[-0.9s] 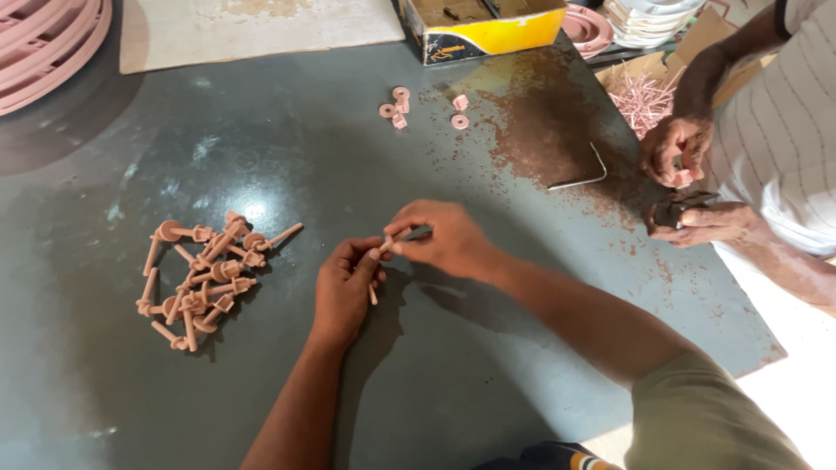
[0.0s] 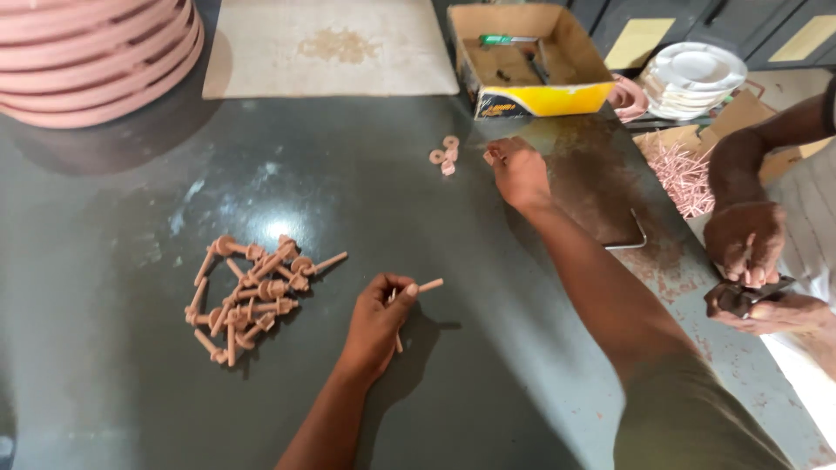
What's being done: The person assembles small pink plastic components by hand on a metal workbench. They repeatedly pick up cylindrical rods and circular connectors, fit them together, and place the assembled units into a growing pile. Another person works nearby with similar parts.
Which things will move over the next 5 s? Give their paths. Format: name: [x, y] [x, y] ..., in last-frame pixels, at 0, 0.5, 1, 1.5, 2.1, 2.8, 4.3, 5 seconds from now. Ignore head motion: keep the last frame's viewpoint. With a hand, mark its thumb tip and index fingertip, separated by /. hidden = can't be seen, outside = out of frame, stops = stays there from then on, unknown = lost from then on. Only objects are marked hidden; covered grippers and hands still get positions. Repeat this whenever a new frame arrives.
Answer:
pink plastic threaded rod: [418, 289] [430, 285] [432, 295] [429, 294] [450, 311] [463, 320] stops
pink plastic nut: [491, 155] [457, 285] [471, 309] [488, 324] [511, 345] [492, 332] [481, 340] [489, 339]
left hand: [412, 285]/[414, 286] [422, 286]/[419, 284] [429, 294]/[424, 293] [424, 294]/[418, 292] [444, 307]/[439, 304] [458, 315]/[455, 311] [448, 308]/[448, 308] [447, 303]/[452, 305]
right hand: [489, 155]/[491, 144] [460, 283]/[452, 267] [515, 267]/[498, 302] [494, 369]/[482, 332] [508, 341]/[506, 331] [495, 332]/[491, 311] [485, 326]/[485, 320] [484, 330]/[479, 313]

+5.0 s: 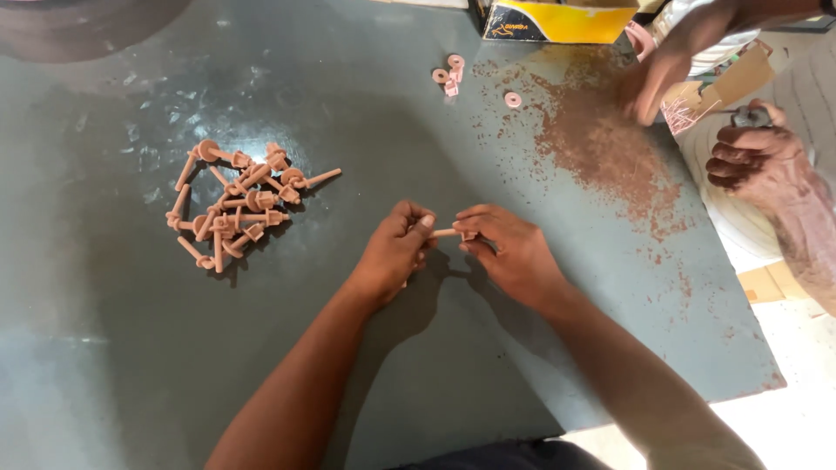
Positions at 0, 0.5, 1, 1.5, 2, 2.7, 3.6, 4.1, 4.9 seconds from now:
pink plastic nut: [468, 232] [474, 238] [478, 244] [481, 243] [482, 240] [478, 240] [470, 240] [466, 244] [468, 232]
left hand: [427, 218]/[432, 222] [442, 227]/[439, 229] [442, 229]/[443, 230] [440, 228]/[443, 226] [441, 225]/[444, 229] [440, 224]/[444, 224] [439, 228]/[438, 220] [435, 226]/[435, 215] [443, 221]/[444, 209]
right hand: [462, 241]/[459, 223] [468, 243]/[461, 227] [504, 227]/[494, 200] [498, 259]/[487, 226] [486, 251]/[476, 253] [548, 251]/[518, 253] [553, 238]/[515, 206] [509, 254]/[488, 222] [488, 241]/[486, 212]

